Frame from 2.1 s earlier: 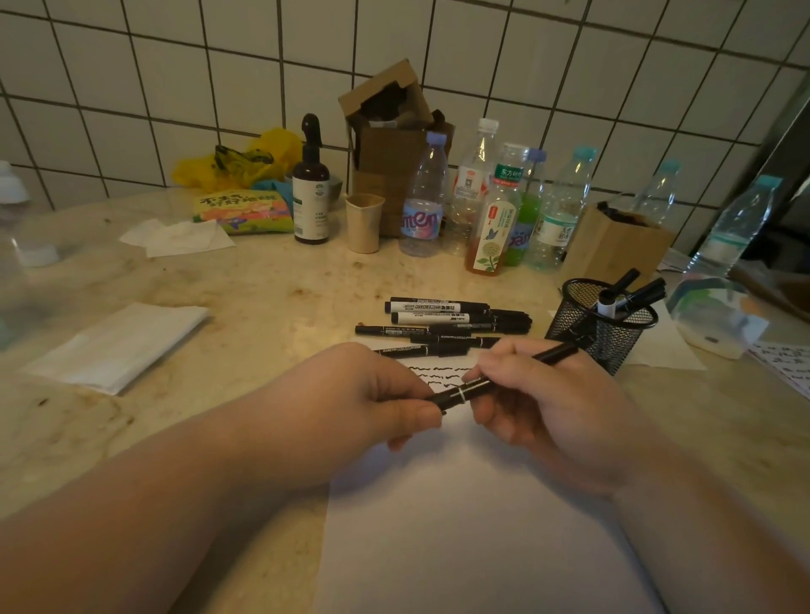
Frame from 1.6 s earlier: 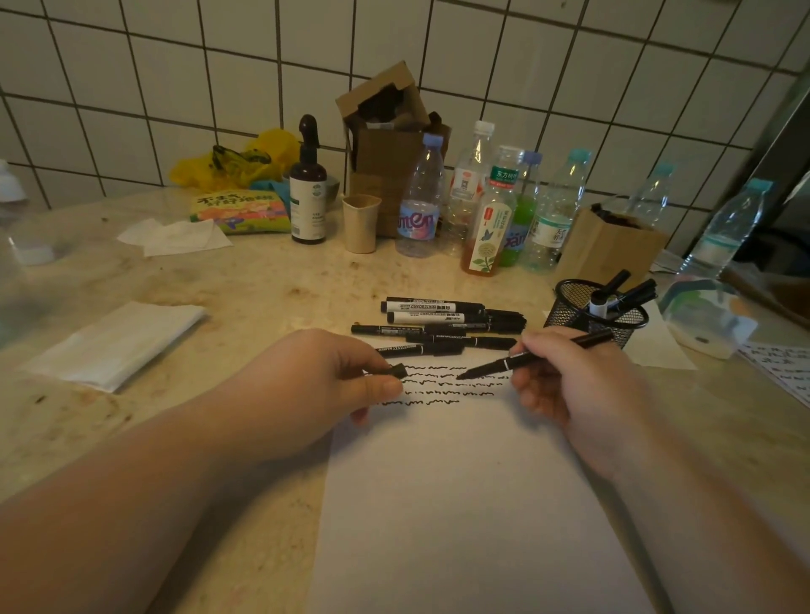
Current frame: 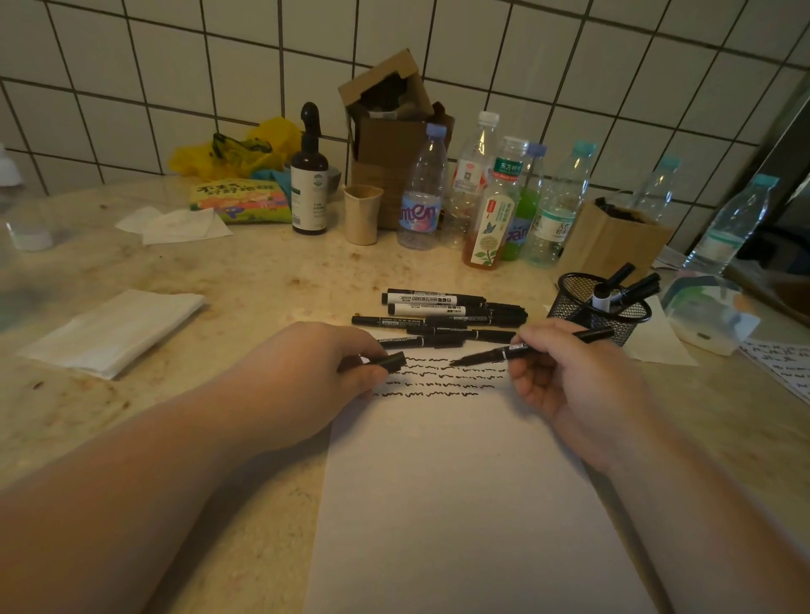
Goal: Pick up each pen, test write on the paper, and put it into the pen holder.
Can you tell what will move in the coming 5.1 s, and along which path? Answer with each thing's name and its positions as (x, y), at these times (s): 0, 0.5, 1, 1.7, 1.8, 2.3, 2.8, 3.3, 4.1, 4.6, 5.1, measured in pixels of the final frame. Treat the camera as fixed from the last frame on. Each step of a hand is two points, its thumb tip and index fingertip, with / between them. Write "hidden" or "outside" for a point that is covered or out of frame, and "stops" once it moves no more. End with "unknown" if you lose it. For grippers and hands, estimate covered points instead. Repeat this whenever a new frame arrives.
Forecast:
thin black marker pen: (525, 349) (498, 349) (463, 353) (451, 367) (450, 367) (453, 365) (517, 320) (666, 245) (598, 297) hidden hidden
thin black marker pen: (416, 342) (416, 342) (416, 342) (416, 342) (416, 342) (416, 342) (416, 342) (416, 342) (416, 342) (410, 338) (416, 315)
left hand: (384, 361)/(393, 360) (393, 366)/(404, 359) (403, 366)/(407, 359) (396, 361)/(399, 391) (394, 362)/(399, 394) (402, 350)/(387, 391) (386, 322)/(369, 371) (388, 340)/(362, 391) (388, 337)/(361, 390) (395, 336)/(368, 383) (393, 336)/(366, 382)
right hand: (517, 332)/(509, 343) (513, 330)/(484, 338) (492, 359)/(482, 340) (479, 359)/(469, 371) (474, 361)/(465, 371) (479, 354)/(472, 370) (567, 296)/(536, 298) (733, 219)/(697, 222) (587, 248)/(603, 257) (421, 334)/(407, 322) (431, 320)/(416, 302)

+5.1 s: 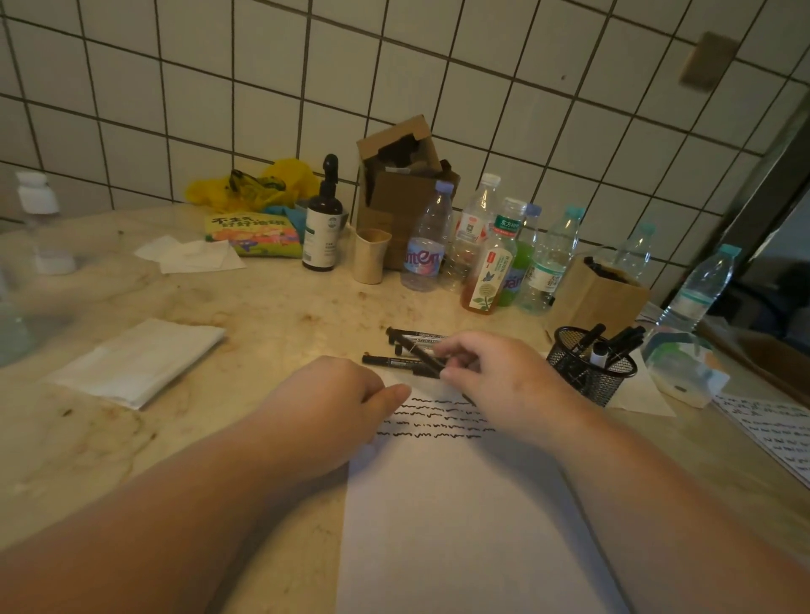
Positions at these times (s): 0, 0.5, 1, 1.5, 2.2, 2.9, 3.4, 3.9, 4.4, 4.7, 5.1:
thin black marker pen: (432, 362) (489, 396) (481, 396) (476, 405) (525, 387) (554, 393) (546, 401) (549, 400) (548, 396) (523, 387) (506, 396)
left hand: (409, 379)/(379, 421) (416, 397)/(392, 426) (433, 419)/(444, 413) (434, 429)/(426, 429) (413, 408)/(400, 421) (393, 389)/(383, 410) (390, 390)/(383, 396) (389, 390)/(383, 393) (390, 389)/(386, 395) (401, 394)/(401, 388) (412, 402)/(418, 392)
right hand: (442, 366)/(428, 347) (478, 393)/(475, 386) (473, 400)/(459, 389) (478, 375)/(454, 398) (525, 355)/(509, 376) (527, 369)/(520, 391) (522, 382)/(515, 401) (525, 383)/(520, 405) (524, 374)/(515, 391) (527, 365)/(494, 375) (510, 380)/(483, 384)

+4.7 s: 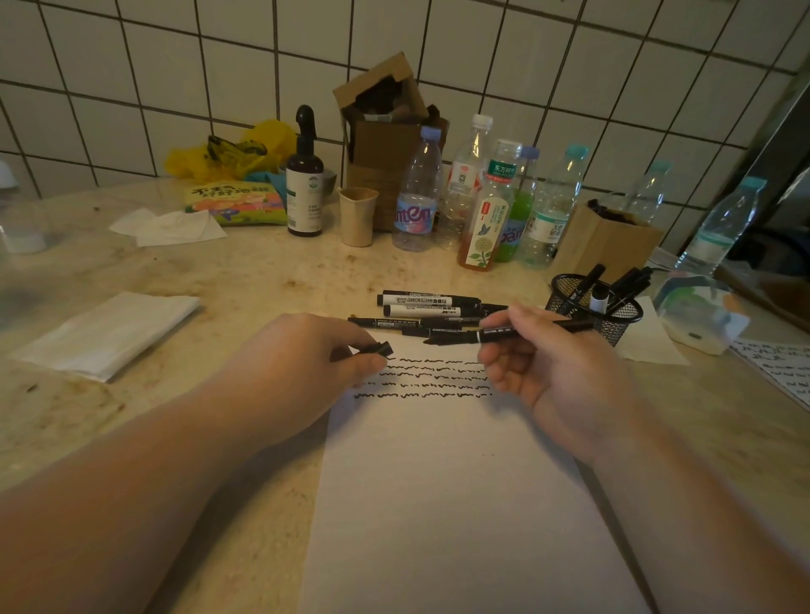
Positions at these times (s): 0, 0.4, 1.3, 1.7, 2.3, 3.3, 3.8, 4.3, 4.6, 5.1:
thin black marker pen: (504, 333) (485, 344) (442, 353) (435, 364) (433, 361) (644, 243) (595, 281) hidden hidden hidden
left hand: (382, 353)/(384, 347) (393, 360)/(401, 350) (381, 337)/(376, 363) (377, 349)/(380, 377) (382, 339)/(373, 370) (386, 357)/(379, 385) (385, 356)/(376, 383) (384, 358)/(377, 383) (385, 357)/(378, 381) (387, 356)/(383, 369)
right hand: (513, 311)/(480, 326) (495, 329)/(468, 337) (470, 354)/(464, 350) (466, 358)/(458, 360) (465, 352)/(453, 358) (673, 206)/(652, 231) (592, 249)/(602, 276) (585, 246)/(607, 226) (476, 305)/(468, 305) (470, 323)/(462, 312)

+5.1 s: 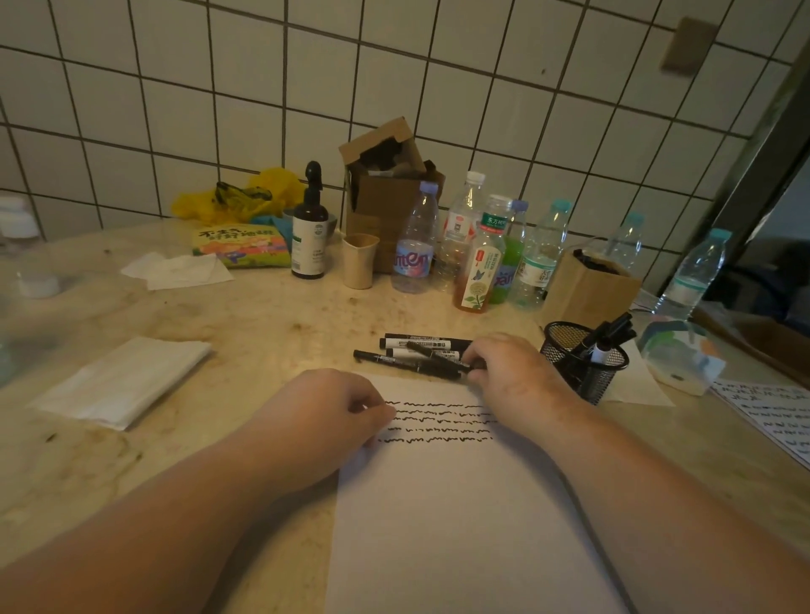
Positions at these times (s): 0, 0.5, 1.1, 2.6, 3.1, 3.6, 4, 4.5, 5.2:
thin black marker pen: (453, 365) (476, 391) (470, 390) (434, 419) (435, 419) (448, 415) (472, 395) (472, 391) (452, 386)
left hand: (394, 403)/(390, 415) (400, 404)/(403, 410) (428, 410)/(411, 418) (377, 388)/(362, 424) (377, 390)/(364, 423) (377, 391)/(362, 423) (384, 395)/(380, 400) (391, 408)/(396, 400) (391, 371)/(408, 382)
right hand: (470, 368)/(462, 356) (453, 389)/(445, 394) (447, 378)/(437, 405) (413, 414)/(401, 421) (415, 415)/(404, 425) (429, 407)/(416, 420) (453, 383)/(441, 393) (455, 384)/(442, 385) (476, 373)/(457, 373)

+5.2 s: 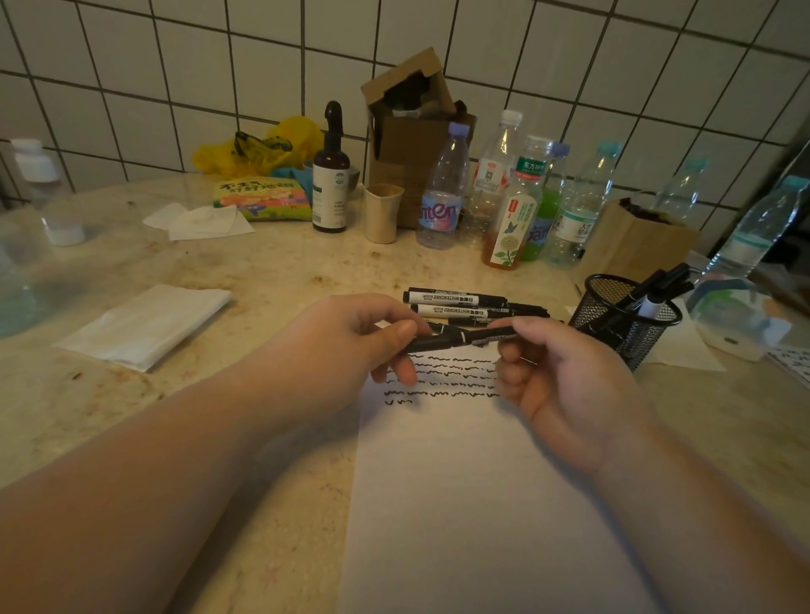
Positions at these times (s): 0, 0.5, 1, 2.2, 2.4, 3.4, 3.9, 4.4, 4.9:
thin black marker pen: (481, 335) (469, 353) (466, 345) (646, 295) hidden hidden hidden hidden hidden
thin black marker pen: (435, 327) (435, 327) (435, 327) (435, 327) (435, 327) (466, 289) (503, 332) (502, 344) (565, 337)
left hand: (415, 319)/(433, 331) (412, 330)/(407, 369) (410, 325)/(401, 368) (398, 346)/(410, 366) (396, 345)/(410, 366) (398, 345)/(412, 355) (437, 363)/(434, 368) (445, 362)/(441, 377) (438, 366)/(420, 396)
right hand: (508, 324)/(487, 324) (494, 334)/(492, 376) (499, 324)/(481, 346) (625, 276)/(638, 274) (633, 261)/(667, 229) (451, 316)/(451, 310) (485, 327)/(456, 335) (495, 306)/(450, 343) (552, 303)/(530, 336)

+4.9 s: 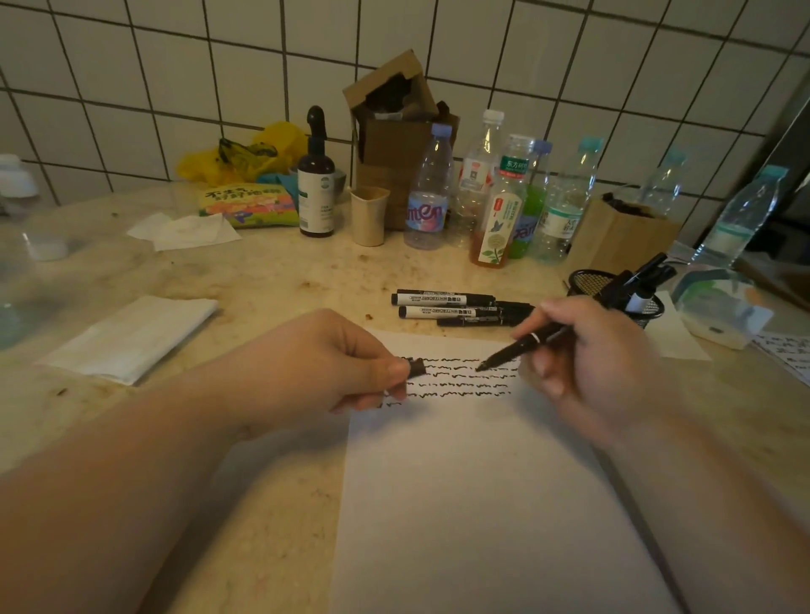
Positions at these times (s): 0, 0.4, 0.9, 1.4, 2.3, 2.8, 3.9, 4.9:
thin black marker pen: (547, 334) (514, 346) (482, 366) (479, 369) (506, 340) (493, 344) (457, 366) (598, 272)
left hand: (423, 368)/(407, 398) (394, 339)/(381, 375) (381, 347)/(375, 381) (381, 348)/(376, 379) (388, 353)/(396, 358) (403, 360)/(414, 359) (402, 346)/(401, 387) (393, 346)/(389, 387)
right hand: (534, 300)/(513, 334) (496, 325)/(481, 352) (460, 354)/(452, 374) (459, 361)/(452, 379) (491, 324)/(483, 337) (478, 333)/(471, 339) (469, 354)/(464, 356) (622, 258)/(609, 252)

